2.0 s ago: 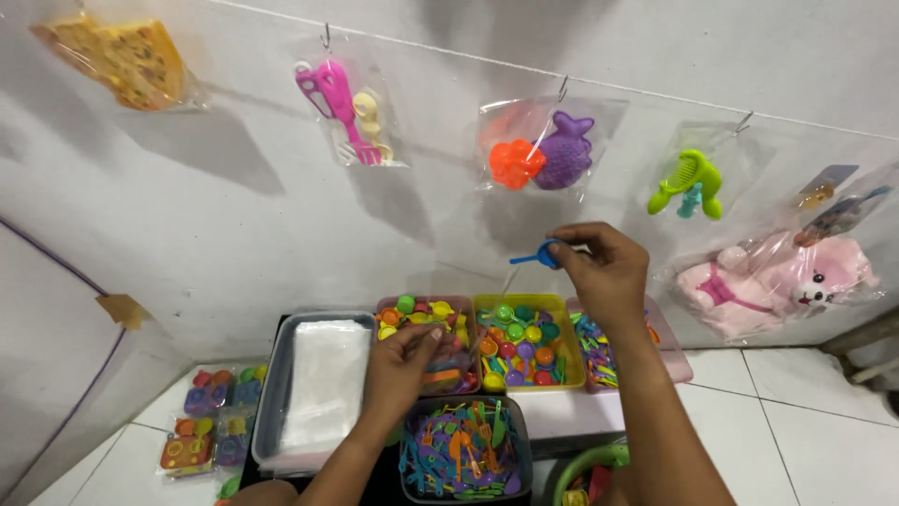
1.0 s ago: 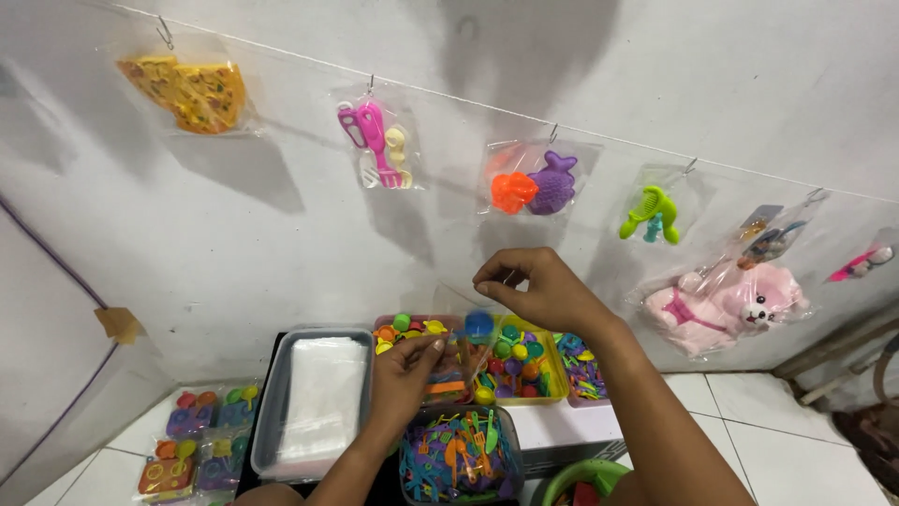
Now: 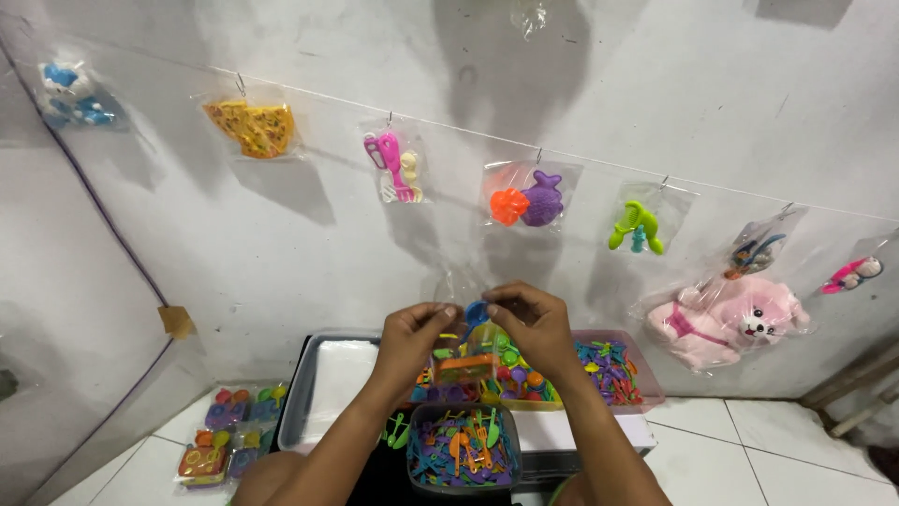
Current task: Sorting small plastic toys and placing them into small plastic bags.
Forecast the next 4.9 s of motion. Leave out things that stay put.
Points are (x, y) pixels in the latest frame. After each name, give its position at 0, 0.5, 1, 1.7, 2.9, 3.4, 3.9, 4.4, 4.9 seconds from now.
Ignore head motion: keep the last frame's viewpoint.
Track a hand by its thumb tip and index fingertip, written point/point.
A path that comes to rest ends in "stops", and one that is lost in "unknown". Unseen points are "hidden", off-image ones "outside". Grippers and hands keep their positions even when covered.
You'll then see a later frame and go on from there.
clear plastic bag: (468, 320) (468, 315) (470, 310) (488, 298) (434, 270) (430, 272) (430, 272) (439, 271) (440, 270)
orange toy stove: (466, 364) (468, 367) (471, 368) (493, 371) (460, 332) stops
blue toy pan: (478, 312) (485, 319) (488, 320) (494, 347) (453, 303) stops
left hand: (454, 312)/(458, 310) (459, 302)/(466, 301) (458, 305)/(464, 298) (487, 362)/(484, 334) (439, 303)/(443, 313) (437, 301)/(440, 312) (436, 313)/(439, 309) stops
right hand: (488, 310)/(489, 298) (493, 302)/(494, 298) (490, 298)/(491, 300) (513, 289)/(514, 289) (483, 328)/(489, 306) (487, 325)/(489, 311) (490, 321)/(491, 305) (489, 322)/(491, 302) (487, 330)/(490, 315)

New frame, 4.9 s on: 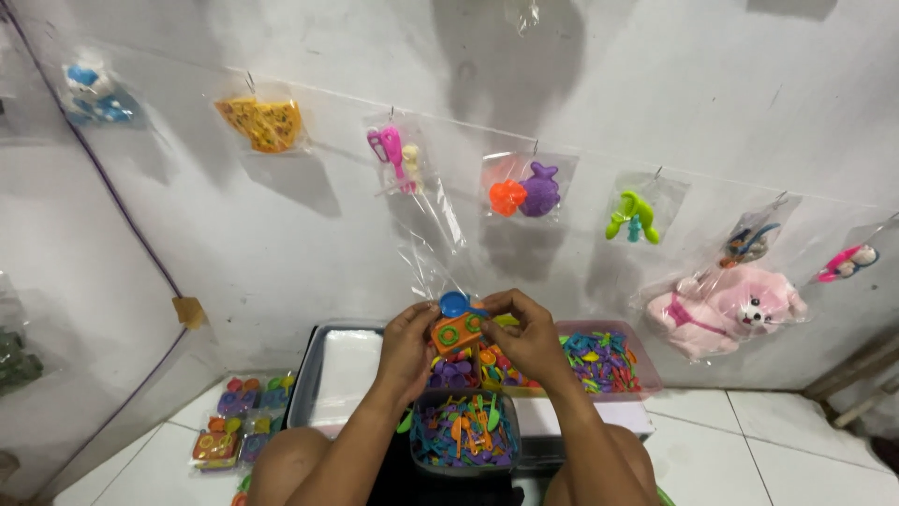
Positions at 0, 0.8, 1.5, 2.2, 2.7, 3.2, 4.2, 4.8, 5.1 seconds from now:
clear plastic bag: (440, 267) (436, 276) (433, 278) (498, 311) (467, 331) (447, 337) (476, 339) (428, 335) (425, 331)
orange toy stove: (458, 332) (458, 334) (456, 342) (471, 359) (433, 356) (426, 363) (454, 362) (417, 356) (412, 357)
blue toy pan: (454, 305) (456, 309) (465, 311) (500, 352) (456, 343) (447, 350) (471, 361) (435, 347) (431, 346)
left hand: (435, 306)/(437, 306) (437, 306)/(438, 313) (446, 311)/(447, 320) (465, 338)/(471, 332) (430, 323)/(436, 314) (417, 326)/(423, 325) (443, 335)/(451, 323) (412, 313)/(417, 313) (406, 309)/(412, 310)
right hand: (485, 324)/(488, 310) (484, 332)/(491, 316) (481, 340)/(489, 324) (516, 314)/(518, 306) (534, 314)/(535, 312) (513, 353)/(515, 323) (483, 327)/(485, 326) (522, 366)/(525, 371) (519, 395)/(522, 396)

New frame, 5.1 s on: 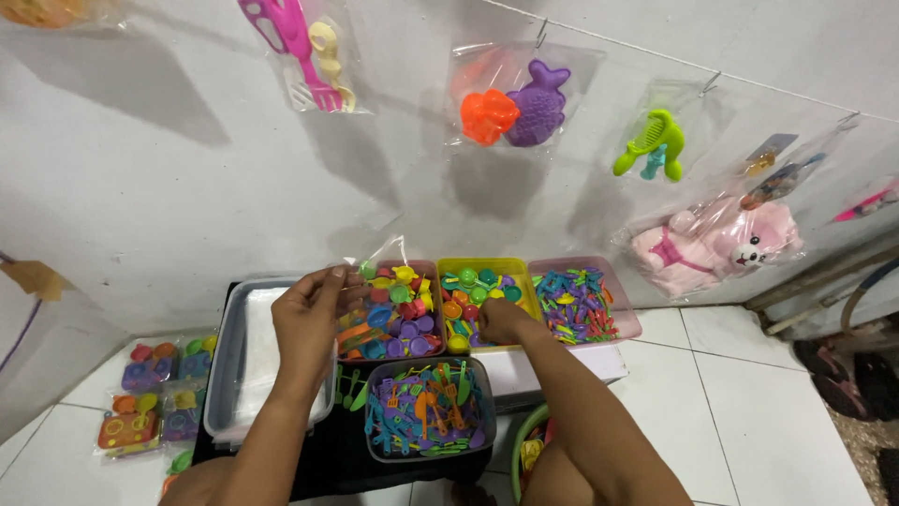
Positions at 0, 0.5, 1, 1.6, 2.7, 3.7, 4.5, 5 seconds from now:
clear plastic bag: (368, 298) (359, 281) (361, 273) (347, 270) (350, 273) (390, 310) (395, 311) (399, 318)
orange toy stove: (354, 335) (353, 335) (352, 331) (342, 329) (340, 332) (388, 345) (368, 354) (385, 353)
blue toy pan: (378, 318) (377, 316) (376, 313) (366, 309) (365, 315) (411, 337) (393, 339) (401, 344)
red toy pot: hidden hidden hidden hidden (418, 272) (421, 262) (444, 262) (419, 260)
left hand: (338, 273)/(348, 270) (332, 273)/(338, 266) (338, 273)/(343, 267) (320, 272)/(327, 266) (327, 272)/(333, 269) (363, 292)/(373, 282) (371, 289)/(373, 283) (393, 289)/(394, 282)
right hand: (482, 336)/(485, 335) (491, 310)/(487, 310) (503, 304)/(493, 300) (414, 323)/(412, 323) (416, 288)/(418, 277) (411, 284)/(416, 280) (441, 269)/(445, 251) (423, 270)/(429, 262)

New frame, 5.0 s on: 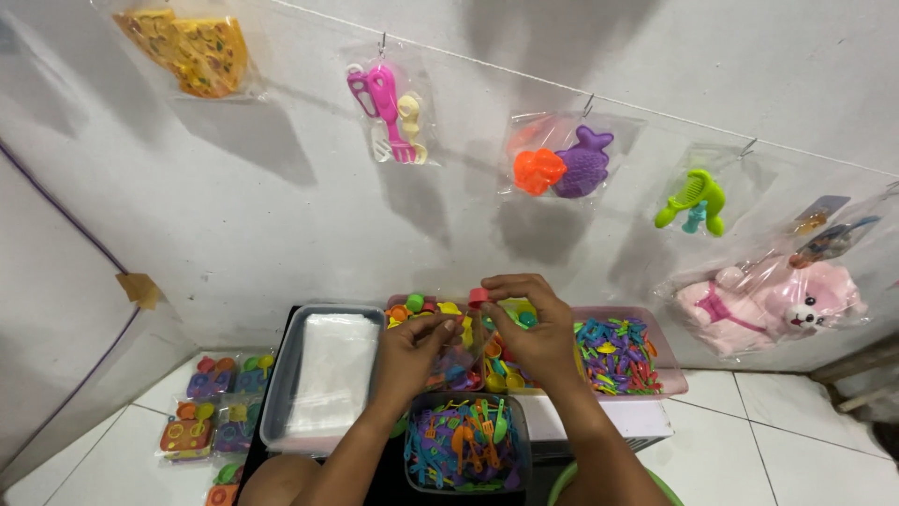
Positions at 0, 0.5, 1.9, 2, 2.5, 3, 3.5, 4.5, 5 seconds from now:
blue toy pan: (455, 374) (460, 375) (465, 381) (465, 383) (466, 383) (468, 383) (469, 385) (471, 383) (477, 377)
red toy pot: (479, 297) (470, 306) (505, 279) (505, 280) (493, 302) (482, 314) (482, 311) (470, 330) (469, 326)
left hand: (449, 322)/(451, 316) (449, 326)/(455, 317) (456, 328)/(465, 316) (459, 330)/(466, 319) (459, 331)/(467, 321) (459, 329)/(471, 321) (456, 324)/(471, 324) (450, 319)/(467, 313) (464, 332)/(465, 300)
right hand: (482, 306)/(489, 299) (479, 317)/(480, 302) (508, 291)/(519, 282) (511, 290)/(522, 280) (500, 303)/(505, 288) (490, 317)/(489, 301) (489, 314)/(490, 298) (482, 319)/(480, 310) (487, 308)/(490, 301)

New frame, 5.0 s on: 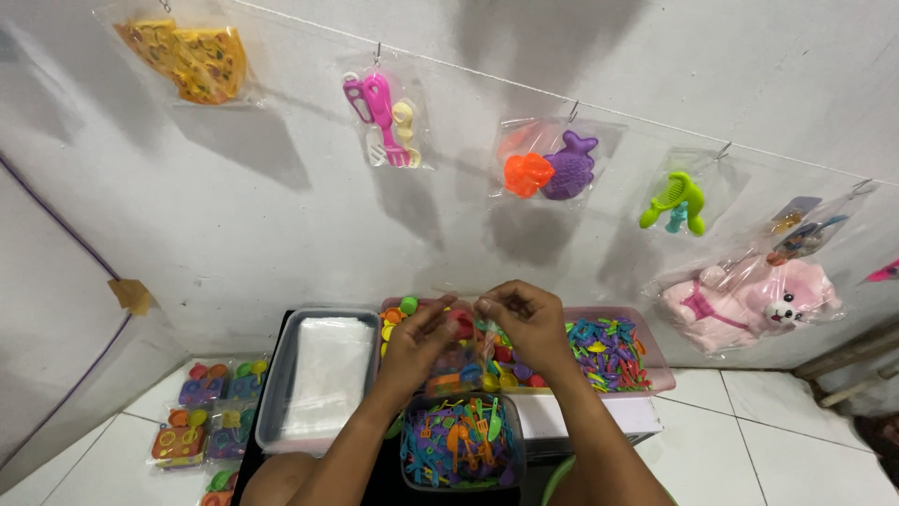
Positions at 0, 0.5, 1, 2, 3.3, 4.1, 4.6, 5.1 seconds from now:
clear plastic bag: (459, 344) (478, 328) (423, 291) (450, 273) (448, 283) (445, 286) (443, 322) (443, 325)
orange toy stove: (447, 379) (462, 386) (447, 356) (447, 343) (439, 350) stops
blue toy pan: (471, 374) (487, 372) (465, 325) (467, 320) (460, 335) stops
red toy pot: (462, 325) (456, 369) (436, 332) (440, 320) (432, 330) stops
left hand: (457, 330)/(457, 300) (469, 347)/(469, 325) (432, 307)/(429, 291) (428, 314)/(435, 302) (419, 305)/(422, 299) (413, 307)/(404, 293) (421, 313)/(416, 293) (421, 312)/(423, 302)
right hand: (479, 307)/(482, 300) (491, 303)/(503, 268) (466, 349)/(464, 327) (481, 303)/(476, 293) (476, 304)/(475, 299) (481, 301)/(492, 289) (475, 309)/(478, 293) (472, 312)/(471, 301)

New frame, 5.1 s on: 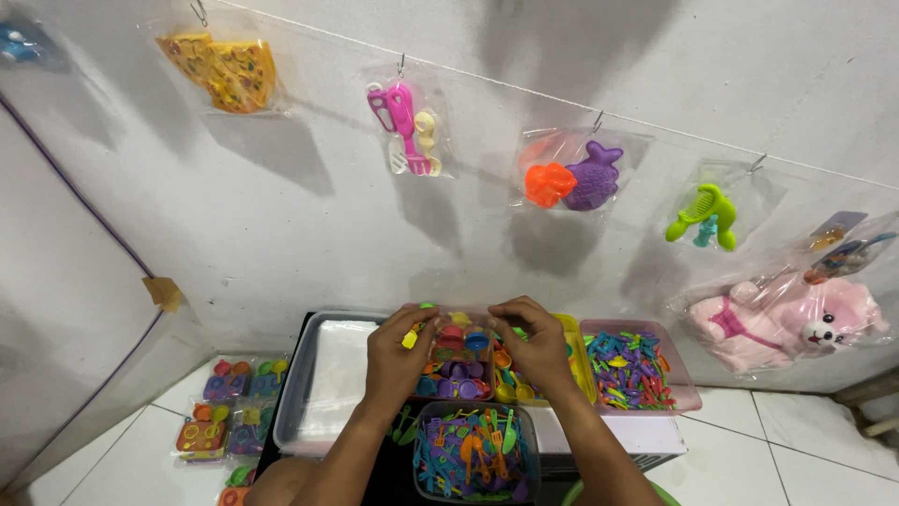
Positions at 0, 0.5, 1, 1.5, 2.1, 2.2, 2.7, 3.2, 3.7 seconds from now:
clear plastic bag: (461, 335) (465, 337) (478, 347) (468, 324) (466, 308) (467, 309) (468, 299) (466, 296) (474, 292)
orange toy stove: (455, 354) (458, 352) (476, 365) (468, 348) (469, 329) (468, 329) (468, 320) (467, 318) (475, 315)
blue toy pan: (478, 342) (481, 339) (492, 344) (486, 320) (484, 300) (484, 300) (484, 290) (483, 287) (491, 286)
red toy pot: (451, 337) (455, 335) (465, 340) (458, 322) (456, 302) (457, 302) (456, 292) (454, 289) (461, 286)
left hand: (439, 321)/(442, 310) (442, 328)/(442, 321) (469, 351)/(454, 313) (472, 352)/(459, 322) (462, 338)/(443, 312) (463, 339)/(444, 311) (462, 337)/(445, 310) (456, 339)/(452, 314) (459, 337)/(458, 312)
right hand: (490, 322)/(490, 311) (491, 322)/(492, 318) (500, 318)/(503, 311) (487, 346)/(504, 289) (481, 343)/(489, 300) (481, 344)/(488, 301) (476, 341)/(488, 298) (483, 343)/(489, 300) (488, 338)/(497, 297)

